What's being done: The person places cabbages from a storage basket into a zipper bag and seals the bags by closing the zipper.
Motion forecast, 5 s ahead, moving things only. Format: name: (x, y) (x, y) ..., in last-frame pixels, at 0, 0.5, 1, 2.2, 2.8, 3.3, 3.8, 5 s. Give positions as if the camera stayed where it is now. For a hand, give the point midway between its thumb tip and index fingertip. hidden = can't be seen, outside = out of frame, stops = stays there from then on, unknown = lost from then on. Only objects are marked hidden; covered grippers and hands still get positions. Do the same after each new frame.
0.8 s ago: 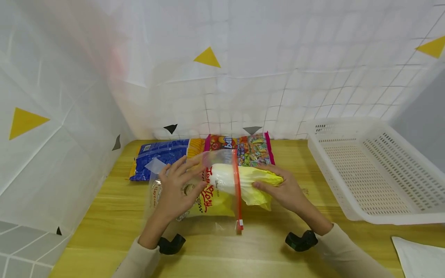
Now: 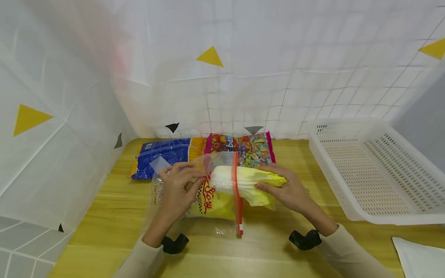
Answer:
clear Toy Story zipper bag with red zip: (197, 193) (195, 194) (196, 191) (190, 189) (189, 188) (188, 192) (192, 192) (205, 176)
yellow-white napa cabbage: (246, 182) (247, 182) (237, 180) (221, 181) (219, 180) (218, 181) (220, 179) (226, 169)
yellow-white napa cabbage: (207, 204) (207, 205) (209, 203) (207, 206) (206, 206) (204, 210) (207, 210) (216, 195)
right hand: (261, 177) (262, 178) (250, 176) (246, 174) (243, 173) (243, 170) (245, 168) (256, 164)

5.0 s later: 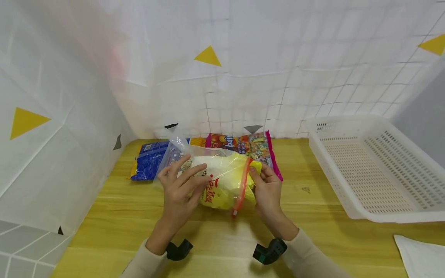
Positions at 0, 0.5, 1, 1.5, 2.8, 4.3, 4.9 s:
clear Toy Story zipper bag with red zip: (204, 176) (204, 182) (212, 170) (203, 180) (190, 189) (222, 183) (217, 188)
yellow-white napa cabbage: (225, 169) (222, 178) (228, 165) (220, 175) (210, 173) (205, 165) (197, 173)
yellow-white napa cabbage: (216, 195) (216, 201) (223, 192) (217, 202) (206, 205) (239, 180) (237, 179)
left hand: (214, 181) (216, 182) (216, 185) (216, 181) (205, 172) (195, 172) (172, 154)
right hand: (256, 164) (250, 172) (263, 162) (244, 171) (238, 215) (261, 151) (256, 153)

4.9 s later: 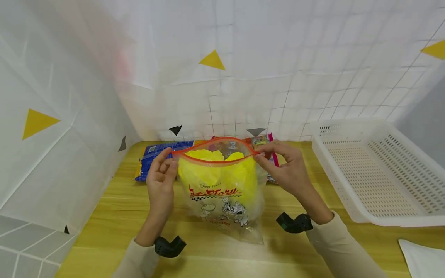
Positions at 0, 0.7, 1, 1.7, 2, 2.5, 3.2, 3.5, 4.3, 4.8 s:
clear Toy Story zipper bag with red zip: (220, 189) (220, 175) (222, 172) (222, 173) (222, 176) (224, 176) stops
yellow-white napa cabbage: (201, 175) (198, 171) (203, 172) (203, 175) (205, 178) (206, 179) (199, 177) (198, 179) (205, 183) (209, 180)
yellow-white napa cabbage: (241, 181) (242, 168) (244, 174) (241, 175) (240, 177) (240, 178) (243, 181) (243, 182) (242, 179) (242, 176)
left hand: (177, 155) (169, 155) (172, 148) (173, 144) (176, 141) (233, 148) (263, 146) (266, 148) (251, 146) (232, 145)
right hand: (260, 155) (276, 139) (277, 136) (283, 135) (278, 139) (275, 146) (271, 149) (270, 149) (276, 146) (280, 144)

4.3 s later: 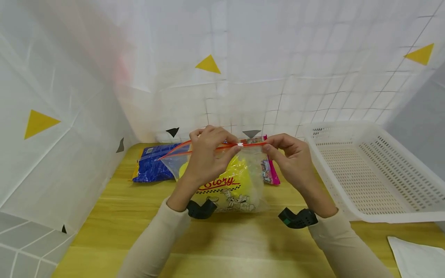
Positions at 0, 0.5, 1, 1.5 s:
yellow-white napa cabbage: (201, 182) (205, 180) (205, 177) (211, 178)
yellow-white napa cabbage: (237, 178) (237, 176) (240, 174) (246, 175)
left hand: (245, 146) (227, 145) (205, 146) (188, 149)
right hand: (269, 146) (274, 145) (281, 145) (289, 146)

